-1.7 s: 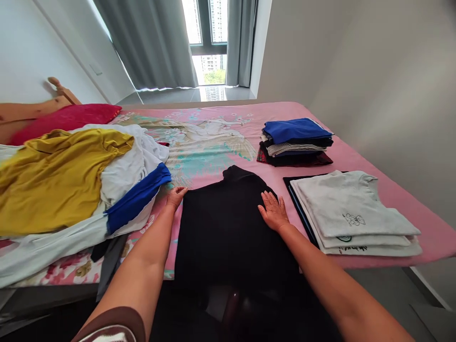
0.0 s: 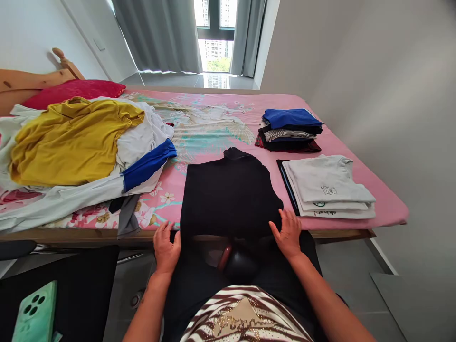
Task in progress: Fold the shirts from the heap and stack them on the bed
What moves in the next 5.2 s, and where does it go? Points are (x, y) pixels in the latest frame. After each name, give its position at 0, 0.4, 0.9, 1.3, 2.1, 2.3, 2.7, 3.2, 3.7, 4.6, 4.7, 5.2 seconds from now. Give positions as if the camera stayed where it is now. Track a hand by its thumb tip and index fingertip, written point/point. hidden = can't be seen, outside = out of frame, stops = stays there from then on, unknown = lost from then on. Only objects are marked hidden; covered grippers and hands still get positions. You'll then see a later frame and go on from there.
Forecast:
black T-shirt: (229, 198) (229, 197) (231, 202) (229, 186) (228, 184) stops
left hand: (180, 230)/(175, 223) (184, 229)/(186, 231) (188, 233)/(186, 241) (184, 201)/(185, 210) (188, 198)/(190, 188) (188, 195)/(189, 193) (190, 196)/(189, 192) (190, 194)/(189, 192) (191, 194)/(188, 192) (239, 214)/(247, 207) (243, 214)/(245, 200) (237, 189)/(235, 182)
right hand: (272, 223)/(279, 212) (268, 237)/(269, 232) (272, 235)/(268, 235) (270, 194)/(271, 201) (262, 197)/(255, 188) (256, 179)/(256, 177) (259, 187)/(262, 185) (262, 186)/(266, 191) (267, 191)/(270, 193) (265, 207)/(262, 199) (261, 214)/(264, 201) (255, 204)/(254, 192)

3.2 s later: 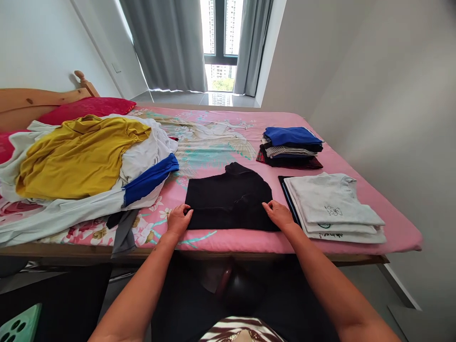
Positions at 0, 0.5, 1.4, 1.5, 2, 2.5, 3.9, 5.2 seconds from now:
left hand: (191, 210)/(190, 208) (192, 210)/(189, 207) (241, 234)/(249, 226) (245, 234)/(248, 219) (239, 207)/(238, 199) (250, 199)/(249, 198) (244, 198)/(246, 192) (257, 188)/(250, 188)
right hand: (265, 204)/(269, 209) (270, 209)/(274, 211) (268, 227)/(265, 218) (265, 235)/(267, 220) (258, 222)/(256, 209) stops

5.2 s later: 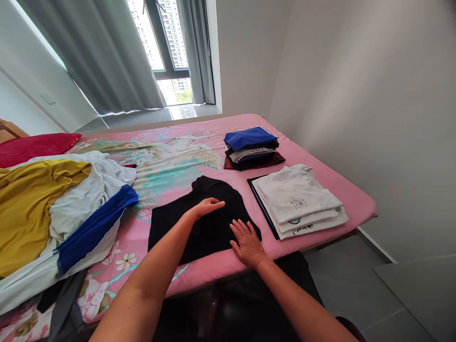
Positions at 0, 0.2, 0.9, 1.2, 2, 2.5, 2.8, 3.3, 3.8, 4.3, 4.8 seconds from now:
black T-shirt: (204, 220) (204, 222) (201, 223) (201, 224) (203, 230) (203, 235) (205, 233) (199, 240) (200, 240) (199, 237) (205, 233)
left hand: (224, 205)/(219, 205) (211, 220)/(215, 203) (222, 244)/(221, 225) (217, 248)/(217, 228) (159, 217)/(154, 209) (160, 215)/(158, 211) (160, 216)/(159, 215) (151, 237)/(158, 233) (151, 244)/(159, 239) (159, 244)/(165, 230) (189, 243)/(190, 218)

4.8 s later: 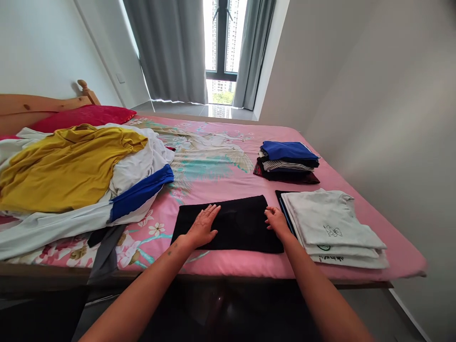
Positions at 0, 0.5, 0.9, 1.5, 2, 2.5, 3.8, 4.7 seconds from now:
black T-shirt: (229, 225) (225, 224) (224, 222) (224, 223) (226, 224) (228, 225) (227, 231) (247, 223)
left hand: (214, 230)/(221, 207) (247, 234)/(255, 228) (248, 208)/(249, 205) (253, 227)/(257, 222) (231, 208)/(232, 203) (216, 216)/(215, 206) (169, 249)/(173, 229) (219, 209)/(215, 196)
right hand: (265, 210)/(265, 209) (262, 211)/(260, 214) (255, 218)/(252, 217) (263, 211)/(258, 199) (251, 201)/(248, 197) (252, 204)/(260, 197) (220, 229)/(221, 215) (230, 207)/(217, 199)

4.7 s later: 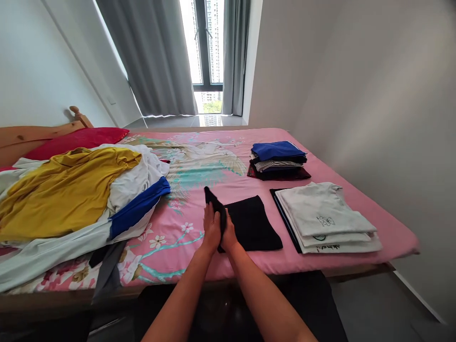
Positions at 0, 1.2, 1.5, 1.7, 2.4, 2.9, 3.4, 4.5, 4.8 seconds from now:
black T-shirt: (244, 224) (243, 225) (245, 225) (244, 226) (241, 230) (219, 214) (223, 227) (225, 239) (223, 238)
left hand: (216, 214)/(211, 202) (243, 236)/(235, 213) (245, 251)/(241, 229) (236, 246)/(230, 229) (218, 237)/(220, 232) (202, 241)/(212, 236) (212, 257)/(219, 243) (211, 260)/(205, 265) (209, 245)/(205, 245)
right hand: (225, 211)/(213, 204) (265, 214)/(257, 208) (227, 221)/(225, 213) (227, 221)/(226, 214) (227, 207)/(221, 205) (251, 223)/(244, 222) (244, 246)/(238, 235) (250, 251)/(259, 257) (251, 240)/(252, 230)

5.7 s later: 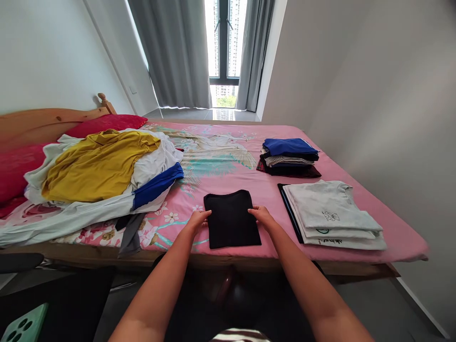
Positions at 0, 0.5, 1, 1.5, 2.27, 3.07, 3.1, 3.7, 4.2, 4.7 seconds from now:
black T-shirt: (232, 219) (232, 218) (233, 217) (232, 217) (230, 228) (228, 198) (228, 198) (228, 196) (228, 198) (229, 204)
left hand: (214, 211)/(212, 213) (215, 207)/(213, 198) (214, 244)/(212, 243) (219, 234)/(214, 235) (211, 226)/(214, 230) (215, 199)/(213, 198) (215, 201)/(212, 201) (222, 204)/(224, 196) (220, 213)/(219, 205) (228, 216)/(230, 214)
right hand: (247, 210)/(247, 210) (248, 203)/(251, 197) (258, 234)/(261, 239) (257, 232)/(262, 240) (248, 234)/(246, 232) (247, 195)/(248, 196) (247, 197)/(248, 199) (237, 200)/(236, 191) (246, 222)/(240, 213) (242, 226)/(237, 221)

